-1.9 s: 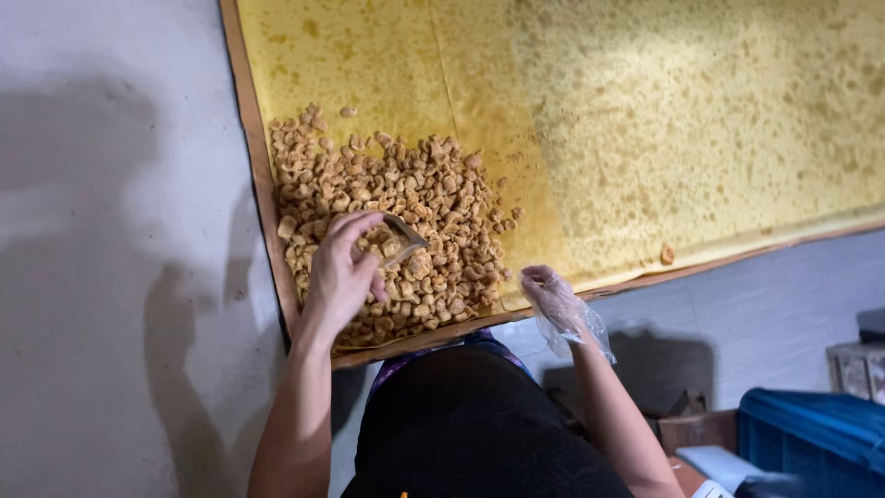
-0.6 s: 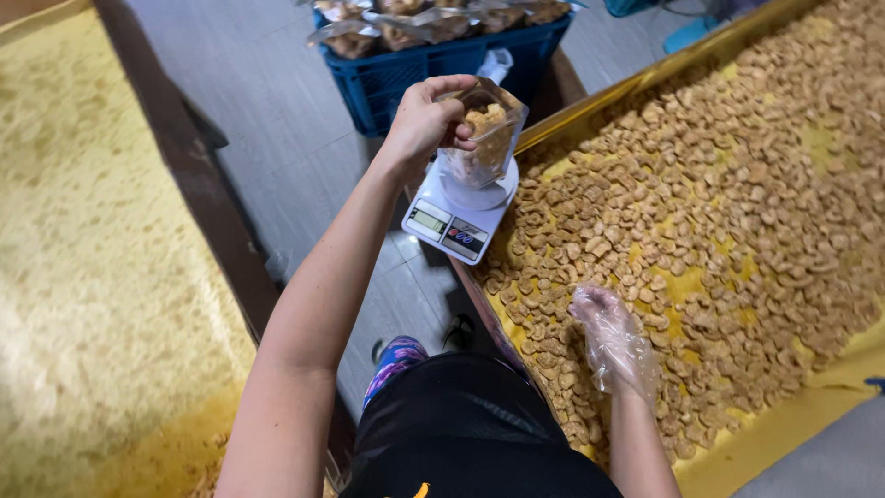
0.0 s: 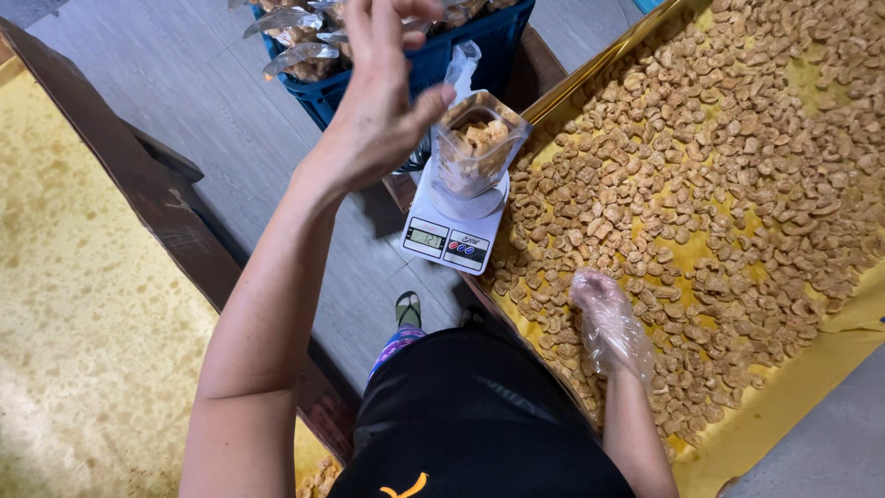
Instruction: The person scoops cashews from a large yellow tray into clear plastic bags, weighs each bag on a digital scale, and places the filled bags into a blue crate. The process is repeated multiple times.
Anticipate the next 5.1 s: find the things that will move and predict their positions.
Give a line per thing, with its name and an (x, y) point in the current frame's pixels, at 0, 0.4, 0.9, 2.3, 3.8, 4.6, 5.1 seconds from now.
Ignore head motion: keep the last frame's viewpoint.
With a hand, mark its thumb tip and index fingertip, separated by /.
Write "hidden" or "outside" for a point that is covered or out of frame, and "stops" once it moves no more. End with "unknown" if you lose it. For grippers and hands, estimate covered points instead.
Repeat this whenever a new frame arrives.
clear plastic snack pouch: (474, 149) (477, 145) (491, 128) (446, 181) (453, 297) (444, 300) (424, 316)
left hand: (460, 100)/(427, 25) (472, 176)/(459, 143) (456, 71)/(433, 78) (435, 130)/(411, 143) (440, 197)/(431, 169) (402, 241)/(378, 229) (393, 243)/(406, 210)
right hand: (575, 286)/(580, 272) (560, 282)/(565, 271) (535, 199)/(511, 180) (506, 222)/(495, 204) (454, 195)/(450, 182) (468, 203)/(459, 193) (437, 228)/(424, 221)

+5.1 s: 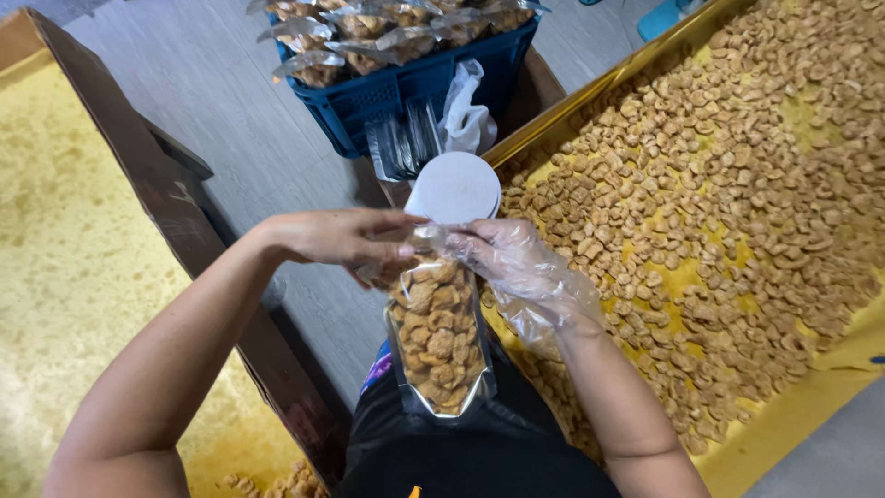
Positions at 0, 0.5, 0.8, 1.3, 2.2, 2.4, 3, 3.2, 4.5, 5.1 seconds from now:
clear plastic snack pouch: (438, 325) outside outside (301, 32) outside outside outside outside hidden hidden
clear plastic snack pouch: hidden hidden hidden hidden hidden hidden hidden (388, 239) outside outside
left hand: (410, 254)/(425, 223) outside (278, 5)/outside (325, 85)/(319, 54) (542, 292)/(556, 283) (426, 212)/(431, 210) (402, 216)/(402, 209) (381, 232)/(381, 225) outside outside
right hand: (455, 243)/(442, 235) (558, 234)/(541, 223) (551, 269)/(538, 261) (545, 246)/(541, 240) (493, 232)/(495, 203) (496, 220)/(504, 199) (494, 238)/(499, 227) (457, 229)/(453, 222) outside outside

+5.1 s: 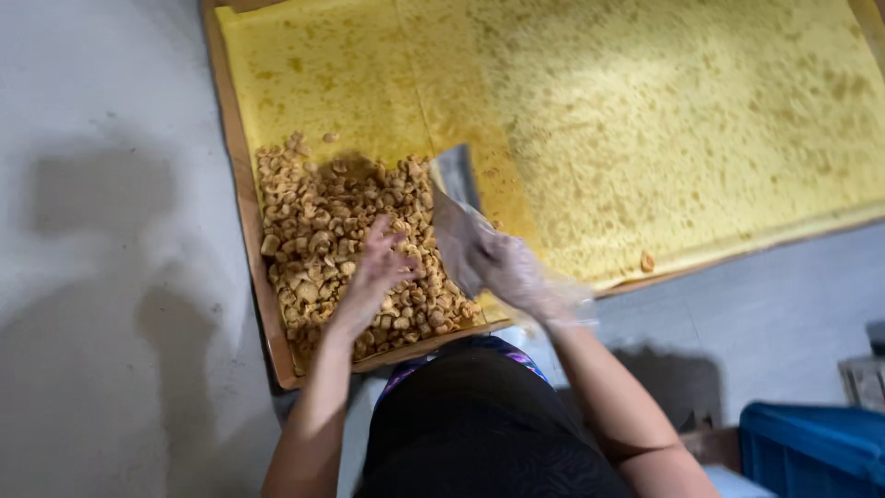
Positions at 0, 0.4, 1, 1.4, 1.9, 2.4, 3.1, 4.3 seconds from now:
clear plastic snack pouch: (458, 221) (413, 240) (395, 252) (393, 259) (396, 254) (379, 244) (274, 299) (314, 271)
left hand: (394, 255)/(379, 214) (328, 260)/(319, 242) (342, 249)/(341, 253) (340, 256)/(332, 245) (322, 255)/(333, 260) (344, 263)/(348, 253) (255, 325)/(250, 276) (327, 284)/(308, 245)
right hand: (473, 257)/(470, 249) (476, 234)/(470, 230) (440, 261)/(436, 259) (431, 271)/(426, 269) (449, 255)/(443, 249) (397, 234)/(390, 233) (331, 286)/(332, 225) (331, 211)/(329, 190)

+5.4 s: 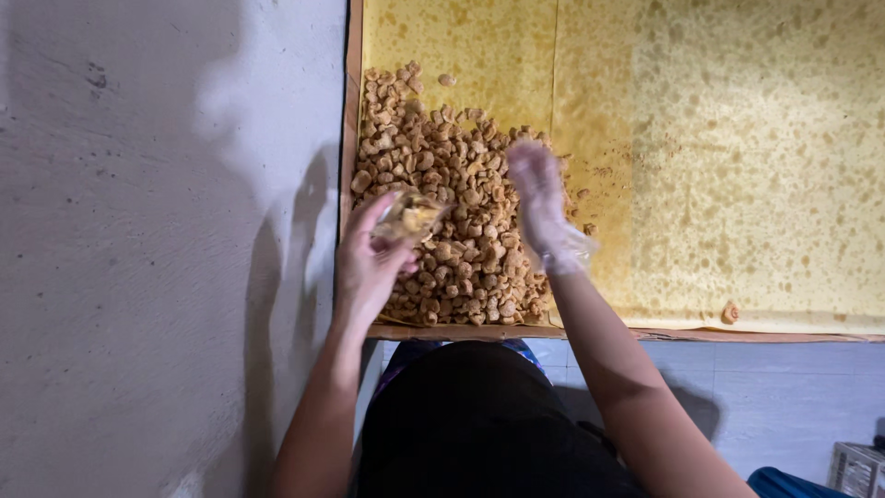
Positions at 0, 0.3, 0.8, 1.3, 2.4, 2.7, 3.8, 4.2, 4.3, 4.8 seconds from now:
clear plastic snack pouch: (408, 221) (379, 242) (383, 251) (417, 242) (432, 278) (416, 304) (416, 260) (480, 237) (489, 236) (510, 250)
handful of golden snack pieces: hidden hidden hidden hidden hidden hidden (482, 234) (510, 207) (519, 200) (535, 246)
left hand: (409, 242)/(394, 193) (374, 265)/(358, 220) (375, 275)/(361, 230) (420, 269)/(407, 212) (419, 305)/(422, 249) (403, 322)/(407, 277) (411, 286)/(403, 231) (484, 264)/(461, 209) (490, 265)/(470, 206) (498, 253)/(499, 218)
right hand: (511, 163)/(500, 147) (425, 300)/(424, 241) (450, 282)/(429, 258) (485, 218)/(483, 188) (552, 168)/(550, 154) (481, 213)/(507, 182) (469, 229)/(467, 213) (539, 209)/(514, 192) (539, 217)/(530, 206) (554, 224)/(564, 209)

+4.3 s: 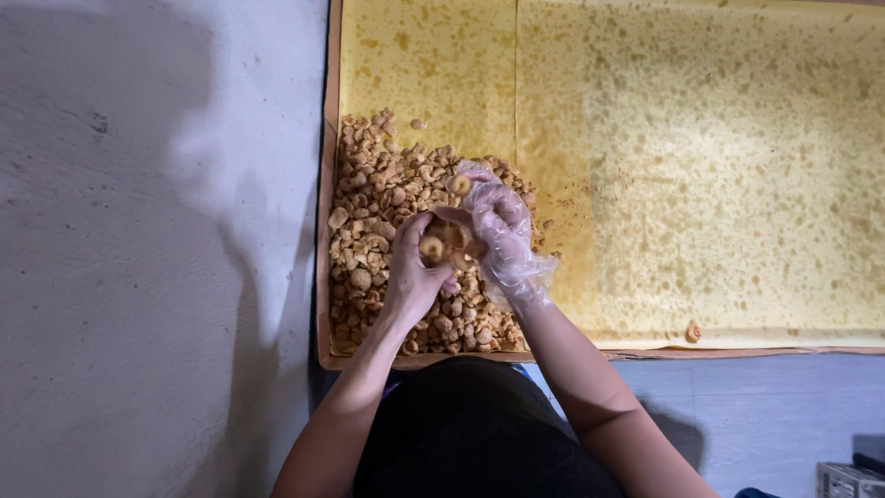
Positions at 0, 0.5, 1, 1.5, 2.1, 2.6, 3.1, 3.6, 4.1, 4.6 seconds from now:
clear plastic snack pouch: (448, 241) (466, 250) (436, 251) (435, 253) (449, 228) (493, 213) (461, 214) (495, 212) (631, 308) outside
handful of golden snack pieces: (463, 196) (480, 235) hidden hidden hidden hidden hidden hidden hidden hidden
left hand: (451, 266)/(430, 215) (456, 254)/(454, 221) (425, 264)/(427, 223) (415, 273)/(424, 236) (443, 245)/(447, 200) (474, 226)/(482, 191) (444, 226)/(448, 190) (475, 222)/(489, 191) (610, 302)/(642, 291) outside
right hand: (480, 209)/(474, 203) (493, 215)/(501, 202) (550, 165)/(554, 166) (513, 165)/(525, 153) (502, 202)/(504, 195) (596, 166)/(576, 153) (589, 221)/(586, 218) (608, 277)/(608, 272) (688, 447)/(691, 440) outside

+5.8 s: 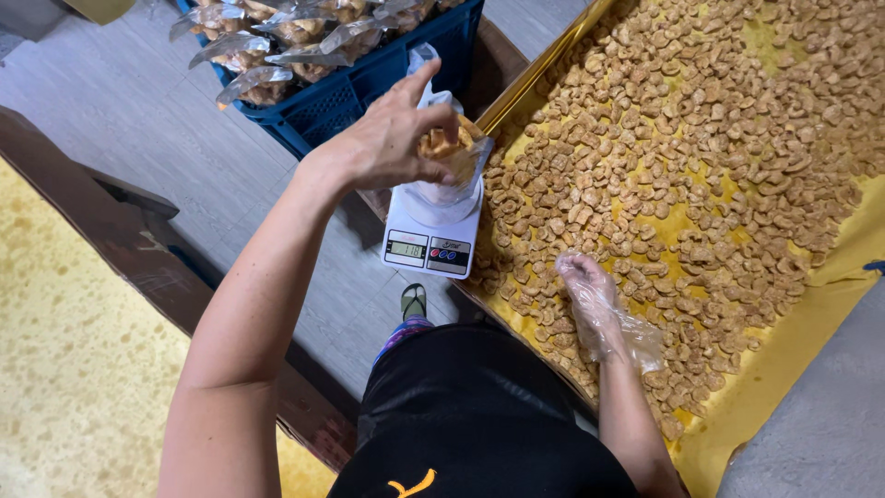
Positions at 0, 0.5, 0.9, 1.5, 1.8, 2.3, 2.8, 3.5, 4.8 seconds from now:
clear plastic snack pouch: (449, 163) (480, 129) (485, 113) (479, 140) (466, 166) (468, 172) (474, 270) (467, 273) (450, 278)
left hand: (448, 179)/(440, 146) (448, 78)/(431, 78) (467, 62)/(451, 59) (446, 104)/(464, 92) (436, 138)/(448, 125) (461, 144)/(460, 123) (477, 210)/(457, 203) (466, 207)/(456, 176) (434, 197)/(432, 178)
right hand: (558, 268)/(558, 260) (526, 215)/(509, 208) (520, 188)/(499, 172) (528, 200)/(508, 180) (513, 219)/(484, 199) (505, 231)/(486, 211) (509, 219)/(495, 204) (493, 206)/(486, 197) (483, 206)/(473, 211)

